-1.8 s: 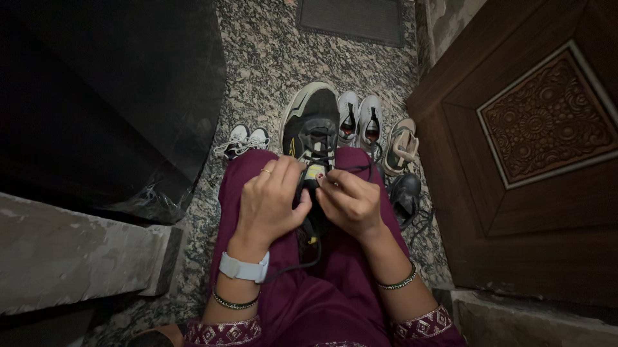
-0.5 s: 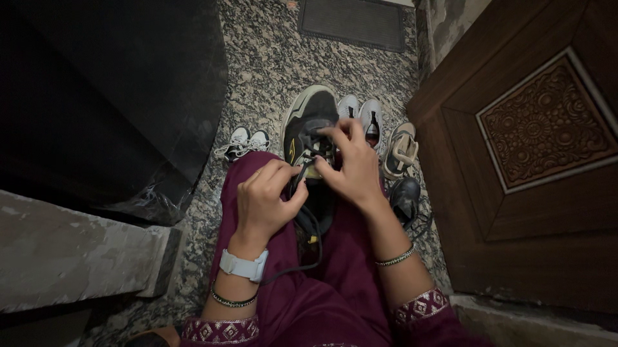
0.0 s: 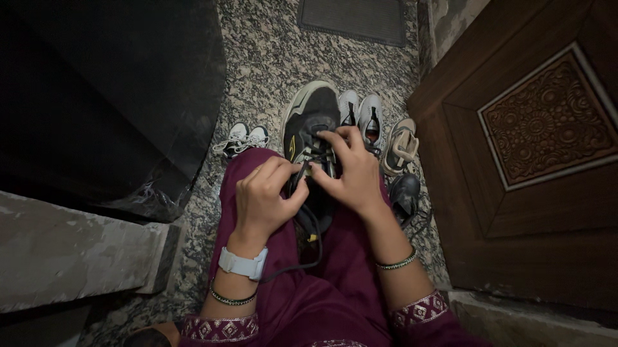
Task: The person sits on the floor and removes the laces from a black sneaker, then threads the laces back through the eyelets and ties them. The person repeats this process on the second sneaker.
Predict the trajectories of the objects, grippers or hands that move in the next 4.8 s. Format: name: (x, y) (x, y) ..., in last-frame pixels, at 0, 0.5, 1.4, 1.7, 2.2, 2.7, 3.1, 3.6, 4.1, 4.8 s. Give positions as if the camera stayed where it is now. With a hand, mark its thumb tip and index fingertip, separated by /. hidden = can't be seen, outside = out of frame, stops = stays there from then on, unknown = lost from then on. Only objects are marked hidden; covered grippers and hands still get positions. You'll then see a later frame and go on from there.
left hand: (302, 177)/(298, 168) (302, 179)/(297, 166) (300, 183)/(294, 175) (297, 183)/(295, 172) (300, 185)/(297, 172) (299, 185)/(297, 172) (300, 184)/(295, 173) (294, 182)/(294, 172) (299, 183)/(295, 171) (264, 157)/(263, 159)
right hand: (313, 167)/(323, 134) (369, 161)/(361, 143) (339, 177)/(333, 166) (320, 179)/(318, 174) (315, 182)/(316, 177) (314, 179)/(315, 176) (314, 179)/(314, 176) (312, 179)/(311, 174) (315, 179)/(312, 173) (323, 183)/(328, 185)

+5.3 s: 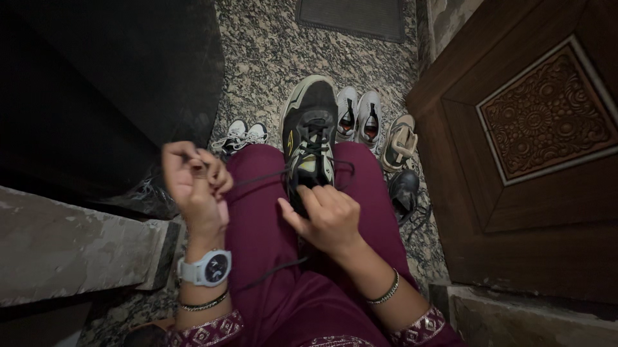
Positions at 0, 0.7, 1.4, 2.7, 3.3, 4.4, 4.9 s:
black shoelace: (295, 164) (291, 170) (291, 168) (282, 159) (299, 174) (310, 165) (316, 159)
left hand: (198, 151)/(199, 156) (146, 158)/(139, 170) (250, 196)/(249, 198) (113, 164)/(141, 184) (295, 173)/(285, 181) (302, 179)/(304, 173) (320, 175)/(320, 169)
right hand: (285, 201)/(303, 192) (292, 196)/(299, 199) (291, 196)/(296, 194) (293, 195)/(297, 195) (314, 199)/(308, 187) (320, 179)/(329, 167) (333, 175)/(334, 165)

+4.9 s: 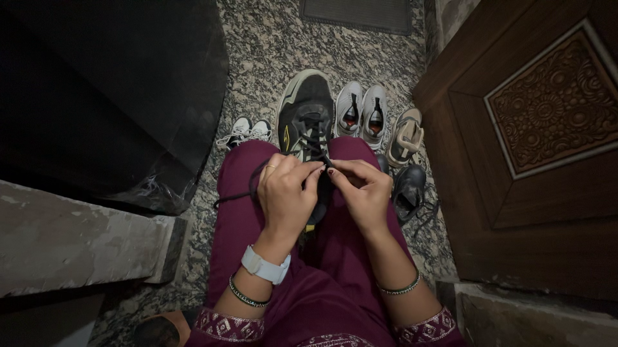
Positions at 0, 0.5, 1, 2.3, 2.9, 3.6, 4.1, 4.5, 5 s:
left hand: (319, 170)/(318, 164) (319, 166)/(316, 163) (269, 155)/(275, 148) (290, 179)/(291, 168) (302, 186)/(292, 173) (297, 178)/(280, 180) (300, 199)/(302, 209) (307, 203)/(307, 194) (307, 179)/(304, 174)
right hand: (333, 170)/(334, 160) (334, 165)/(333, 165) (409, 157)/(419, 148) (323, 173)/(319, 162) (324, 178)/(321, 164) (378, 182)/(372, 186) (379, 194)/(366, 188) (354, 206)/(345, 189) (350, 189)/(351, 179)

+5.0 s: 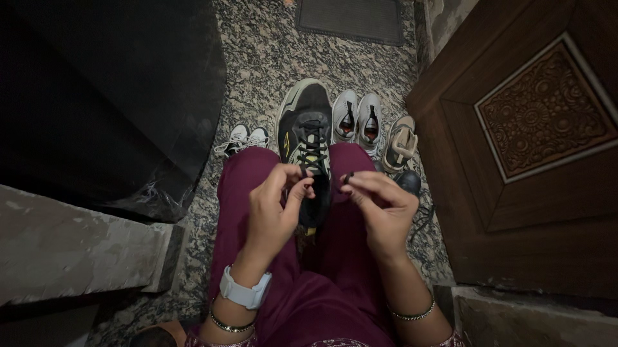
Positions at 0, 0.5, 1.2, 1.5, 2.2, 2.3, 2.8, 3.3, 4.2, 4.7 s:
left hand: (308, 180)/(305, 175) (302, 188)/(319, 179) (307, 201)/(321, 192) (315, 197)/(319, 182) (300, 184)/(297, 180) (296, 189)/(297, 184) (314, 197)/(315, 195) (310, 199)/(314, 192) (296, 187)/(306, 188) (267, 168)/(272, 163)
right hand: (349, 190)/(350, 180) (341, 189)/(343, 179) (324, 186)/(314, 175) (338, 179)/(329, 172) (314, 196)/(315, 187) (325, 191)/(323, 182) (319, 179)/(314, 168) (318, 176)/(313, 171) (344, 160)/(343, 162) (362, 157)/(364, 158)

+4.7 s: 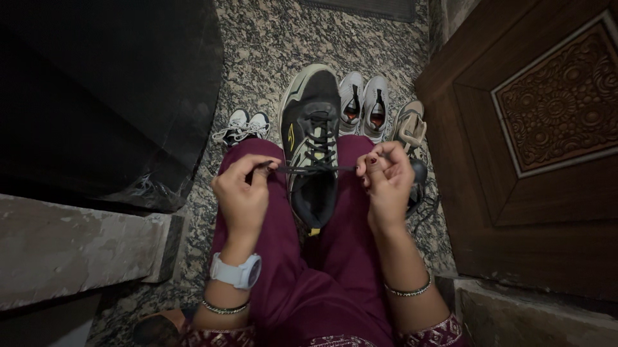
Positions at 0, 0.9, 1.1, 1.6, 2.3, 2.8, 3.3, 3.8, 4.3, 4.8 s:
black sneaker with yellow accents: (311, 148) (307, 147) (306, 144) (333, 142) (300, 155) (293, 140) (284, 146) stops
black shoelace: (317, 168) (310, 165) (312, 163) (328, 132) (293, 118) (285, 80) (275, 46) (275, 46) (275, 46) hidden
black sneaker with yellow accents: hidden hidden hidden (320, 91) (320, 91) (320, 91) (317, 94) (316, 98) (313, 108) (306, 70)
left hand: (266, 163)/(272, 157) (252, 152)/(248, 137) (241, 148)/(234, 129) (246, 13)/outside (273, 29)/(266, 18) (272, 45)/(264, 34) (267, 48)/(259, 39) (264, 48)/(255, 38) (262, 48)/(255, 41) (295, 56)/(271, 53)
right hand: (369, 152)/(372, 153) (321, 174)/(339, 175) (331, 168)/(342, 171) (349, 149)/(355, 148) (308, 148)/(312, 148) (300, 127)/(306, 133) (322, 104)/(337, 106) (320, 106)/(332, 106) (321, 107)/(331, 111) (323, 98)/(328, 101)

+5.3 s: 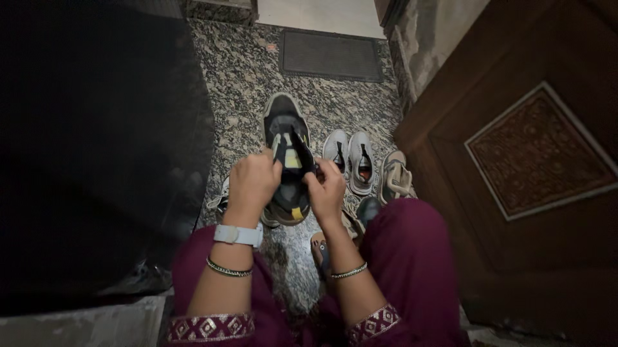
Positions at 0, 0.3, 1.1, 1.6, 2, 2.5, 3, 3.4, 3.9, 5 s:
black sneaker with yellow accents: (289, 159) (285, 161) (299, 195) stops
black shoelace: hidden (319, 163) (395, 157) (349, 174) (361, 157) (298, 141) (297, 144) (283, 134) (293, 147) (287, 153)
left hand: (279, 161)/(269, 164) (274, 163)/(264, 166) (290, 211)/(278, 217) (337, 200)/(335, 192) (233, 152)/(237, 160) (287, 121)/(293, 105) (274, 142)/(272, 140) (278, 142)/(255, 122) (293, 175)/(290, 166) (294, 175)/(294, 168)
right hand: (308, 172)/(312, 160) (345, 149)/(338, 146) (453, 143)/(435, 136) (422, 164)/(402, 171) (559, 191)/(545, 177) (319, 153)/(316, 146) (332, 158)/(329, 160) (342, 151)/(341, 150) (316, 164)/(317, 157) (301, 166)/(306, 166)

